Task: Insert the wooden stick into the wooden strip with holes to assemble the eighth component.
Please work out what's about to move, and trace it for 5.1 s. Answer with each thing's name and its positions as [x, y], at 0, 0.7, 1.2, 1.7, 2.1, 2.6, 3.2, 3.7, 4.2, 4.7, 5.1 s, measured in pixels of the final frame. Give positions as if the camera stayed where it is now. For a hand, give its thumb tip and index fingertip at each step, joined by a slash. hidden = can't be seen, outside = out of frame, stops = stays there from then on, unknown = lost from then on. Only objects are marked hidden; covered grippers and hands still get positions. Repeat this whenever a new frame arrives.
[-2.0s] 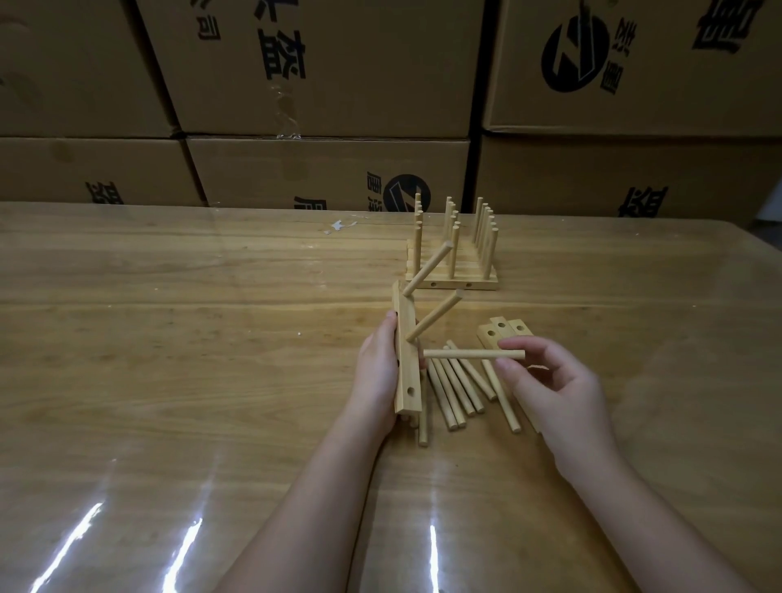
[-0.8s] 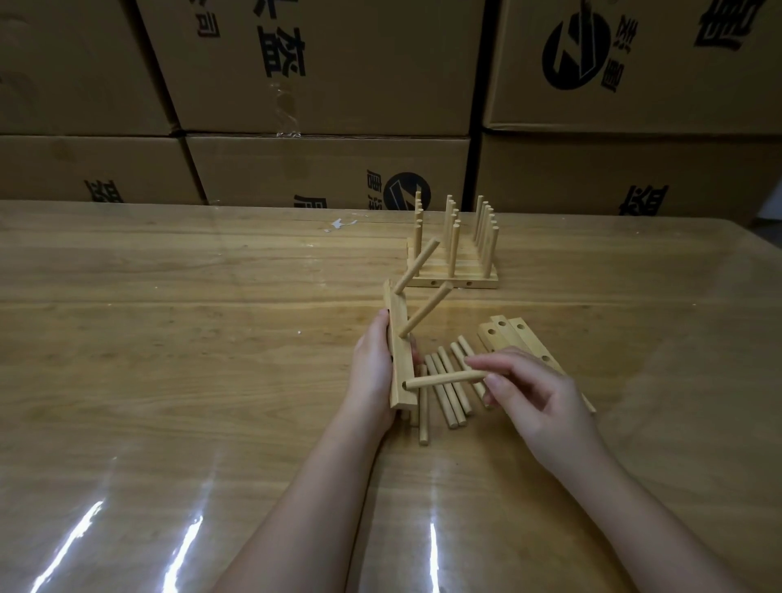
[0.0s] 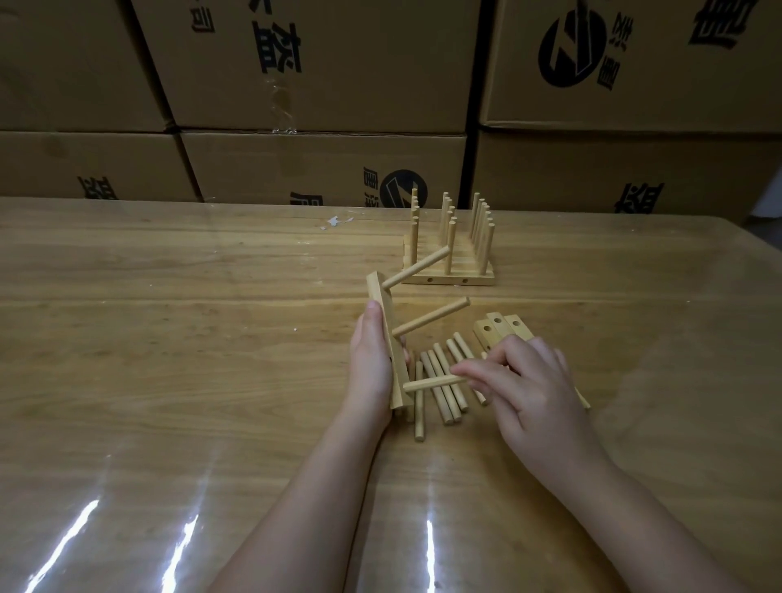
wooden strip with holes and pegs: [387, 340] [392, 341] [395, 342] [395, 341] [397, 342] [393, 341] [398, 345] [396, 341] [398, 342] [448, 366] [455, 339]
wooden stick: [445, 380] [445, 385] [447, 388] [446, 387] [449, 386] [445, 385] [447, 390] [447, 384] [451, 384] [526, 368] [525, 302]
left hand: [370, 303]/[395, 316] [373, 302]/[400, 316] [376, 303]/[403, 313] [377, 302]/[403, 313] [384, 302]/[408, 315] [378, 302]/[403, 310] [386, 303]/[406, 317] [382, 301]/[405, 314] [385, 303]/[407, 318] [423, 316]/[419, 305] [413, 310]/[409, 304]
right hand: [481, 372]/[456, 365] [473, 377]/[452, 372] [473, 380]/[454, 380] [467, 382]/[447, 380] [481, 373]/[471, 389] [473, 369]/[485, 404] [474, 376]/[486, 408] [479, 373]/[475, 398] [482, 368]/[489, 403] [559, 326]/[536, 346] [521, 340]/[514, 334]

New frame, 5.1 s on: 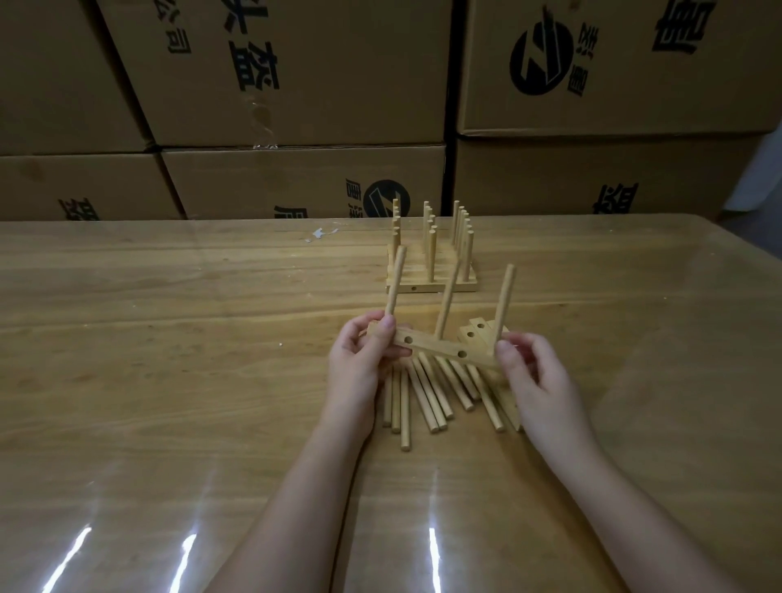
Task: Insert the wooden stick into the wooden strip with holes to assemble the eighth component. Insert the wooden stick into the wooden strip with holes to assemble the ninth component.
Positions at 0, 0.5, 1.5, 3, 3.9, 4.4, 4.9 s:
wooden strip with holes and pegs: [436, 347] [454, 339] [486, 362] [483, 349] [418, 310] [422, 296] [433, 293]
wooden stick: [502, 308] [511, 294] [554, 322] [537, 308] [453, 269] [457, 267] [468, 260]
left hand: [393, 321]/[391, 314] [407, 332]/[403, 317] [433, 356]/[431, 333] [435, 360]/[431, 336] [383, 315]/[372, 301] [388, 296]/[376, 285] [397, 291]/[385, 282]
right hand: [500, 346]/[494, 340] [505, 350]/[511, 340] [546, 328]/[523, 318] [583, 323]/[552, 320] [554, 330]/[533, 336] [540, 341]/[524, 344] [537, 346]/[522, 346]

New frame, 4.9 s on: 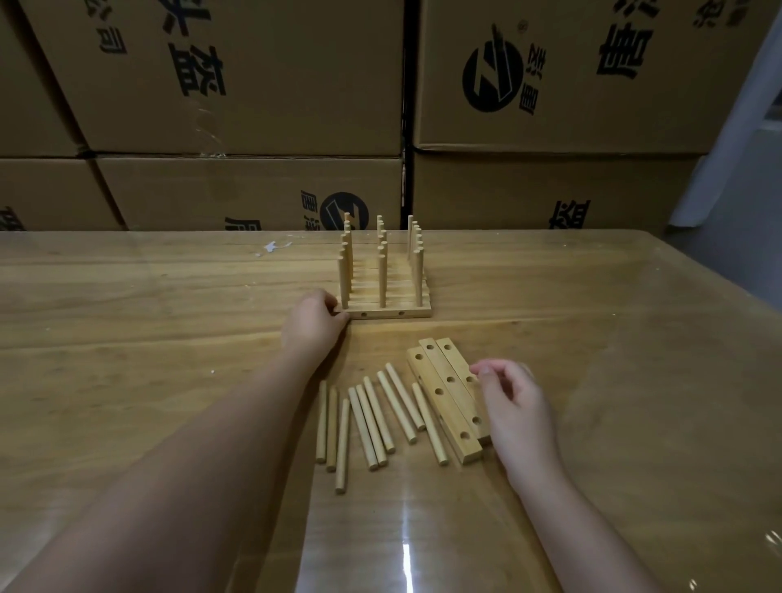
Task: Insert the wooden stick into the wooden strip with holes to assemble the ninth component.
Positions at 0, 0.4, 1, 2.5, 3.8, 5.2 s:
wooden strip with holes: [442, 402] [442, 402] [436, 393] [362, 364] [341, 359] [356, 362]
wooden stick: [430, 423] [430, 423] [430, 423] [430, 423] [417, 414] [461, 347]
left hand: [346, 310]/[334, 299] [323, 344]/[326, 326] [384, 389]/[382, 375] [368, 361]/[382, 367] [342, 350]/[361, 358] [350, 353]/[380, 366]
right hand: [484, 369]/[468, 370] [449, 381]/[468, 360] [434, 397]/[459, 363] [397, 422]/[390, 361] [411, 432]/[425, 433] [438, 382]/[432, 373]

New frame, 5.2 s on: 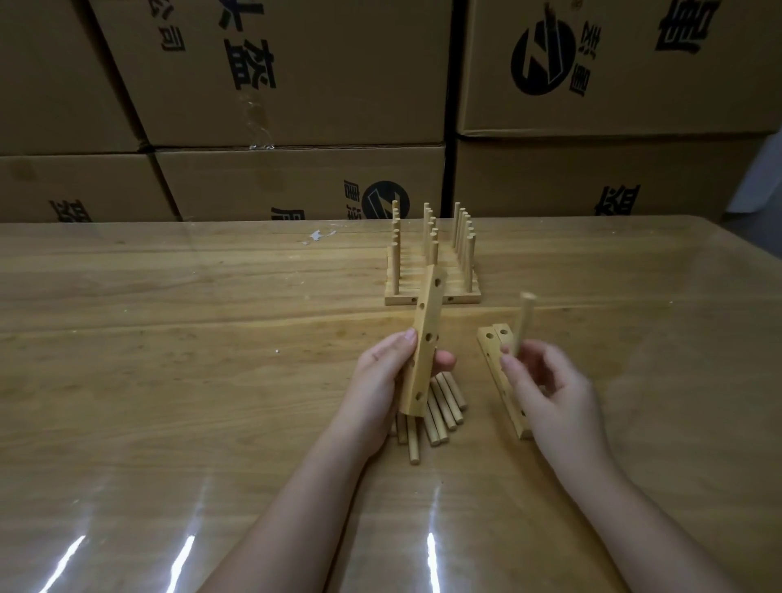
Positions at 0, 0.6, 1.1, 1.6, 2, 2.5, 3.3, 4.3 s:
wooden strip with holes: [423, 341] [446, 362] [453, 370] [450, 368] [451, 369] [453, 370] [437, 357] [428, 353]
wooden stick: [519, 330] [556, 360] [537, 354] [528, 353] [530, 354] [532, 360] [512, 324] [489, 300]
left hand: [416, 333]/[442, 346] [443, 344]/[461, 390] [447, 354]/[469, 343] [451, 353]/[471, 344] [449, 361]/[466, 342] [454, 364]/[470, 346] [436, 350]/[450, 331] [418, 340]/[439, 329]
right hand: [501, 363]/[498, 353] [516, 353]/[524, 345] [518, 350]/[517, 337] [513, 354]/[513, 341] [512, 355]/[511, 344] [511, 355]/[509, 350] [550, 346]/[539, 339] [561, 347]/[541, 329]

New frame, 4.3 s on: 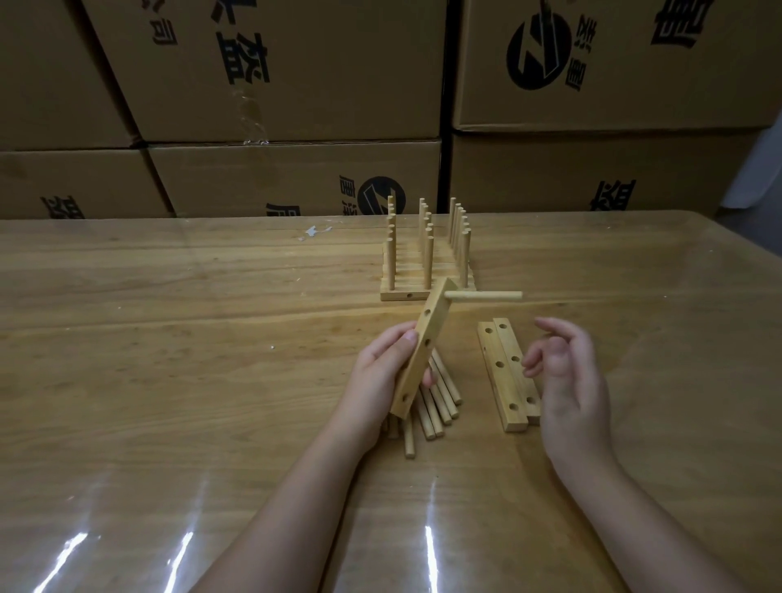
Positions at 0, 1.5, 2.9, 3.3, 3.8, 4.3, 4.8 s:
wooden strip with holes: [423, 348] [395, 338] [430, 344] [440, 348] [432, 346] [425, 343] [413, 335]
wooden stick: [484, 295] [415, 256] [466, 273] [492, 288] [476, 278] [463, 273] [437, 258]
wooden stick: [447, 378] [467, 357] [485, 343] [500, 345] [490, 335] [478, 326] [455, 310]
left hand: [413, 335]/[434, 324] [385, 325]/[415, 323] [426, 343]/[441, 330] [437, 348]/[449, 331] [427, 340]/[448, 333] [419, 337]/[442, 331] [409, 329]/[432, 324]
right hand: [554, 342]/[535, 323] [487, 374]/[477, 350] [509, 352]/[494, 327] [525, 361]/[498, 333] [516, 348]/[525, 301] [535, 343]/[524, 310] [511, 354]/[501, 319]

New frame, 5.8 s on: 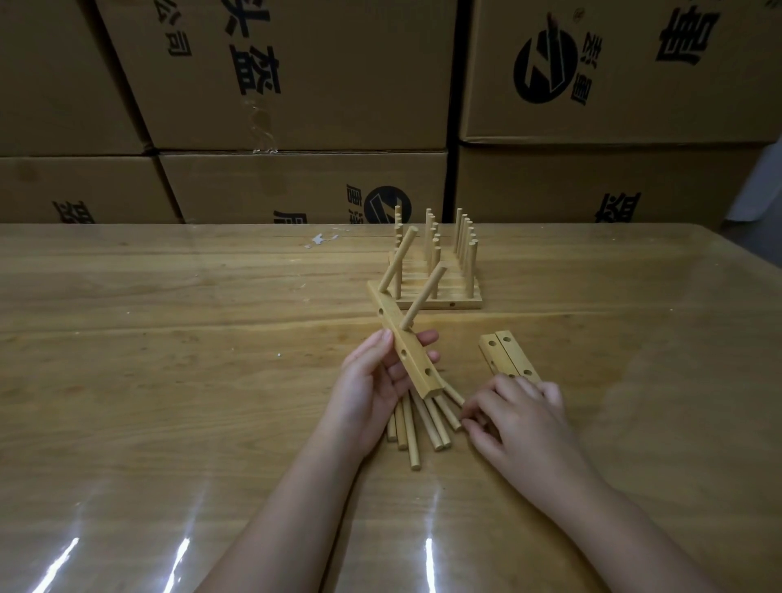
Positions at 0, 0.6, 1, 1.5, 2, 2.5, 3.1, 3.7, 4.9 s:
wooden strip with holes: [404, 339] [395, 333] [395, 333] [404, 333] [412, 335] [411, 334] [413, 340] [414, 341] [435, 360]
wooden stick: [398, 259] [382, 256] [386, 256] [409, 263] [426, 269] [429, 268] [439, 267] [441, 269] [482, 295]
wooden stick: [423, 296] [414, 293] [423, 297] [445, 310] [456, 321] [457, 320] [459, 315] [459, 318] [488, 348]
wooden stick: [452, 393] [492, 359] [488, 360] [485, 367] [485, 370] [483, 371] [483, 370] [481, 373] [500, 412]
left hand: [394, 334]/[418, 330] [383, 331]/[405, 325] [391, 331]/[409, 324] [402, 334]/[418, 321] [410, 338]/[431, 320] [410, 337]/[430, 321] [407, 336]/[429, 329] [408, 338]/[431, 334] [432, 354]/[451, 346]
right hand: [464, 429]/[461, 422] [526, 362]/[509, 351] [523, 363]/[507, 350] [515, 363]/[498, 359] [509, 369]/[493, 362] [507, 363]/[496, 355] [527, 365]/[507, 349] [520, 364]/[502, 355] [529, 350]/[528, 332]

